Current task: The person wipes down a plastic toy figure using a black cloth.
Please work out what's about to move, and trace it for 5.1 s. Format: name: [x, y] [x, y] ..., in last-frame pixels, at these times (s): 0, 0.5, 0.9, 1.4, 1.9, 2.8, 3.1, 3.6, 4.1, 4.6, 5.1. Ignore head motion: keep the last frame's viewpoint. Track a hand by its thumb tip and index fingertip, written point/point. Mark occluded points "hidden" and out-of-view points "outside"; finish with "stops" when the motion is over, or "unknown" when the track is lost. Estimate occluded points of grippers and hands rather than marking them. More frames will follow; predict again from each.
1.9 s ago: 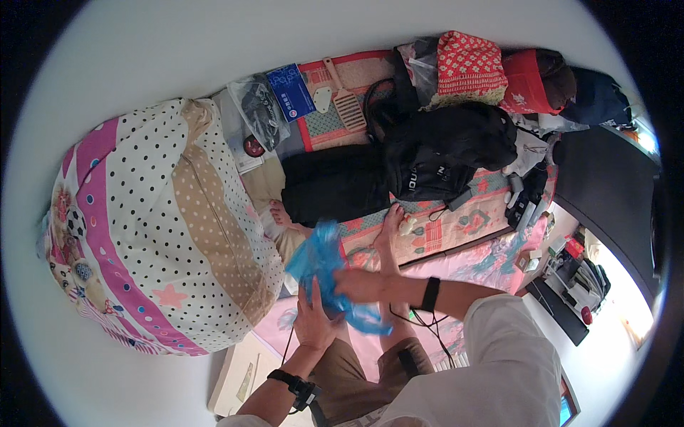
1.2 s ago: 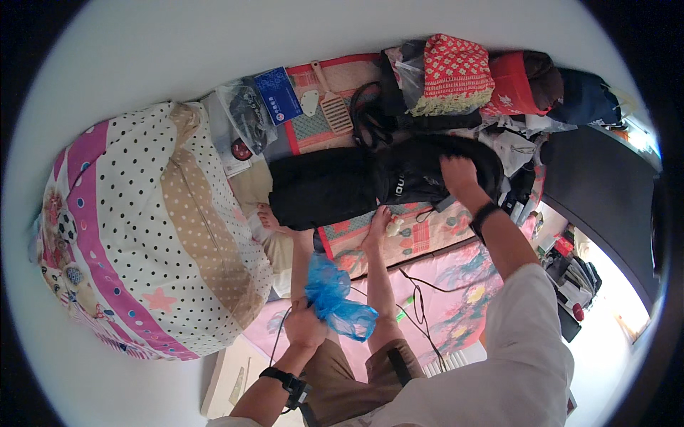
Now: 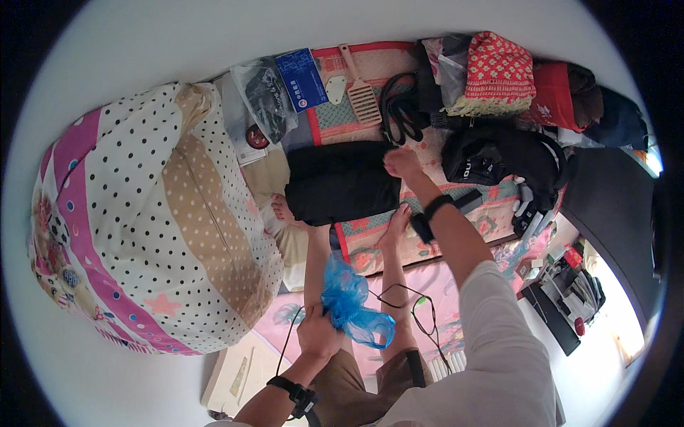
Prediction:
black backpack: [502, 157] [502, 157] [502, 157] [502, 157] [502, 157] [502, 157] [502, 157] [502, 157] [520, 191] [490, 250] [504, 212]
pink hairbrush: [361, 94] [378, 88] [445, 192] [433, 200] stops
folded black garment: [342, 181] [342, 181] [342, 181] [357, 175] [349, 176] [374, 80] [371, 84] [373, 78] stops
left hand: [342, 322]/[333, 311] [347, 320]/[339, 311] [346, 319]/[338, 308] [334, 323]/[329, 311] [338, 321]/[330, 308] [346, 318]/[334, 306] [342, 321]/[331, 307] [338, 316]/[330, 306] [333, 308]/[326, 299] [342, 304]/[330, 297] [342, 306]/[332, 302]
right hand: [382, 159]/[385, 159] [380, 108]/[380, 106] [451, 213]/[449, 210] [367, 186]/[403, 161] [363, 188]/[379, 169] [401, 78]/[405, 66] [404, 88]/[420, 76] [534, 204]/[505, 196] [541, 211]/[542, 207] [557, 282]/[555, 258] [602, 258]/[605, 230]

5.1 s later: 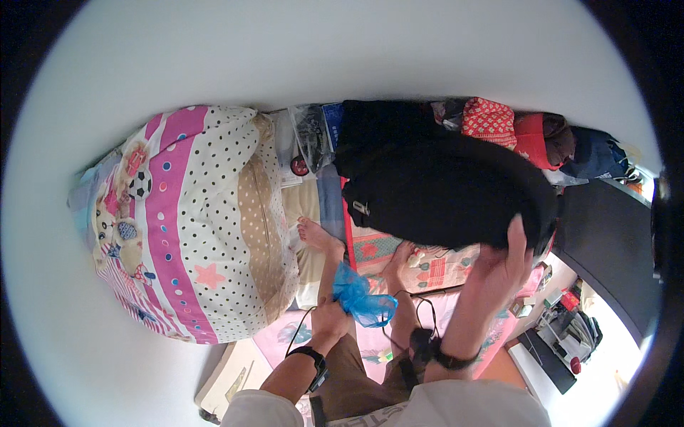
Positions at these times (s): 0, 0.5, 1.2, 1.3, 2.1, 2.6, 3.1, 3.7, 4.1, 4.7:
blue plastic bag: [360, 298] [354, 302] [346, 305] [353, 306] [432, 187] [392, 210] [334, 225] [315, 223] [315, 216] [380, 235]
black backpack: [449, 192] [380, 133] stops
round black jar with red label: [299, 167] [299, 167] [299, 167] [299, 167] [299, 167] [299, 167] [299, 167] [300, 158] [308, 251] [399, 253]
right hand: [520, 216]/[525, 206] [367, 122]/[387, 108] [364, 318]/[338, 295] [361, 300]/[348, 288] [327, 194]/[318, 187] [308, 172]/[306, 143] [315, 162]/[321, 135] [293, 174]/[306, 158] [313, 265]/[312, 244] [386, 258]/[404, 241]

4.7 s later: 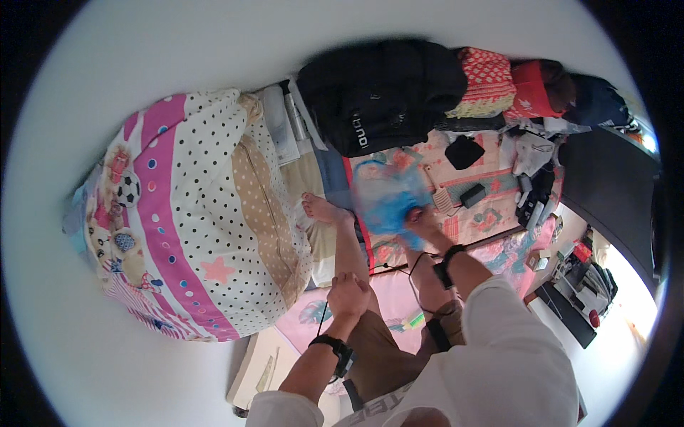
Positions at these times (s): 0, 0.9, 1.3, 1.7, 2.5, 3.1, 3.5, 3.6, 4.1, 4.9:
blue plastic bag: [392, 200] [580, 150] [548, 223] [536, 233] [317, 179] stops
round black jar with red label: [415, 216] [579, 186] [546, 248] [557, 230] [529, 231] [428, 365] [427, 317] [425, 302] [420, 303] [418, 305]
small white toy figure: [429, 221] [429, 221] [429, 221] [429, 221] [429, 221] [429, 221] [429, 221] [429, 221] [429, 221] [416, 205]
left hand: [361, 282]/[355, 281] [338, 379]/[338, 377] [348, 369]/[348, 368] [346, 366]/[346, 365] [341, 380]/[342, 379] [445, 385]/[426, 359] [431, 323]/[431, 303] [429, 310]/[426, 292] [434, 310]/[432, 291] [426, 308]/[420, 291]
right hand: [402, 223]/[417, 203] [570, 183]/[582, 186] [543, 249]/[542, 247] [556, 229]/[557, 231] [523, 245]/[527, 224] [432, 388]/[433, 351] [439, 314]/[432, 306] [442, 273]/[440, 266] [428, 204]/[430, 204] [402, 197]/[410, 181]

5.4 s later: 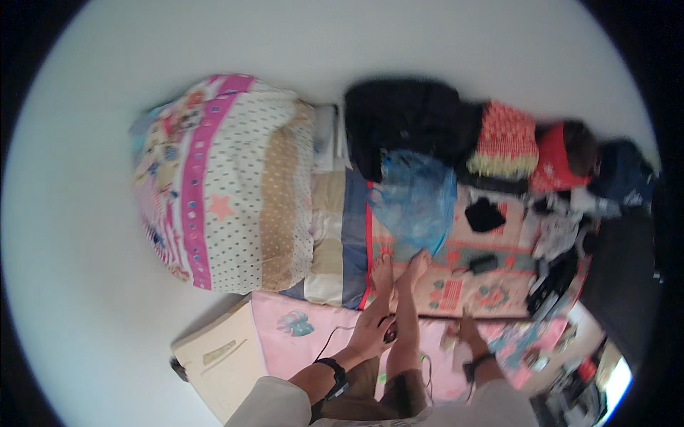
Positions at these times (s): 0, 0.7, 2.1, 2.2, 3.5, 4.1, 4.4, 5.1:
pink hairbrush: hidden hidden [347, 422] outside [216, 403] [209, 384] [212, 385] [215, 378]
round black jar with red label: [389, 331] [301, 400] outside outside outside outside outside outside
small white toy figure: [449, 341] hidden [324, 423] outside [199, 392] [199, 372] [201, 372] [201, 361]
left hand: [396, 340]/[396, 318] [317, 407]/[295, 393] outside outside outside outside stops
right hand: [449, 335]/[458, 322] [520, 362]/[525, 355] [323, 374]/[323, 359] [315, 384]/[314, 369] [199, 378]/[203, 373] [201, 361]/[202, 359] [199, 360]/[204, 359] [206, 363]/[203, 347]

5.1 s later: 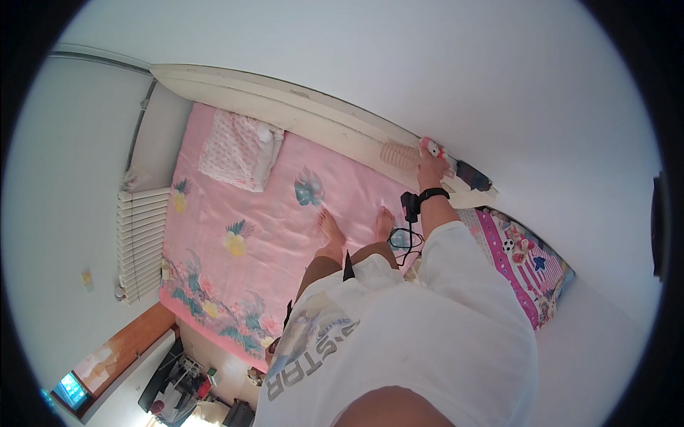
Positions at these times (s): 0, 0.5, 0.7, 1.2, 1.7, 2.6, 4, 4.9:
pink hairbrush: [402, 157] [414, 158] [425, 170] [424, 166] [410, 179] [354, 131] [369, 122] [369, 122]
round black jar with red label: [274, 346] [273, 341] [272, 343] [272, 343] [276, 341] hidden [268, 337] [240, 232]
small black cloth: [472, 176] [472, 176] [472, 176] [472, 176] [472, 176] [472, 176] [471, 175] [292, 206]
left hand: [280, 334]/[279, 339] [281, 334]/[279, 339] [282, 336]/[279, 340] [282, 336]/[279, 340] [284, 337]/[279, 339] [285, 349]/[279, 352] [280, 333]/[267, 332] [269, 246]/[230, 214]
right hand: [420, 145]/[443, 162] [445, 153]/[445, 155] [454, 158]/[445, 156] [457, 165]/[444, 157] [438, 184]/[433, 184] [373, 144]/[379, 143] [460, 192]/[459, 186] [329, 199]/[330, 173]

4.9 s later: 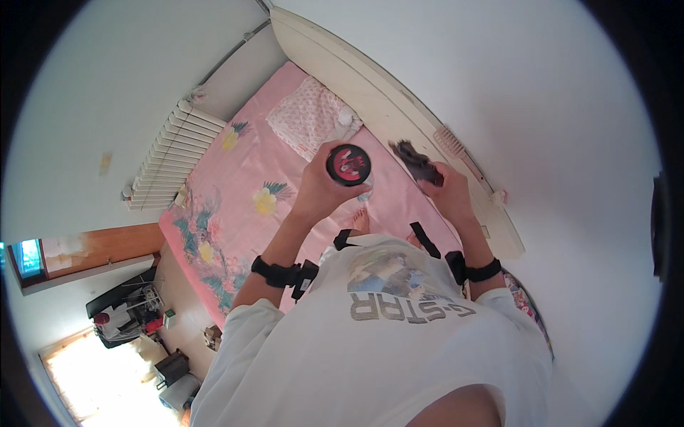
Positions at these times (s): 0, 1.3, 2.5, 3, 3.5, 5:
round black jar with red label: [348, 165] [335, 166] [345, 159] [362, 151] [369, 156] [368, 162]
small black cloth: [418, 163] [404, 149] [361, 147] [396, 139] [403, 142] [406, 151]
left hand: [369, 189]/[346, 147] [359, 193]/[333, 137] [316, 152]/[359, 143] [334, 141]/[374, 142] [337, 139]/[373, 143] [336, 145]/[370, 148]
right hand: [423, 181]/[432, 162] [396, 125]/[399, 130] [344, 153]/[357, 120] [381, 122]/[376, 122] [393, 127]/[388, 125] [398, 143]/[398, 126]

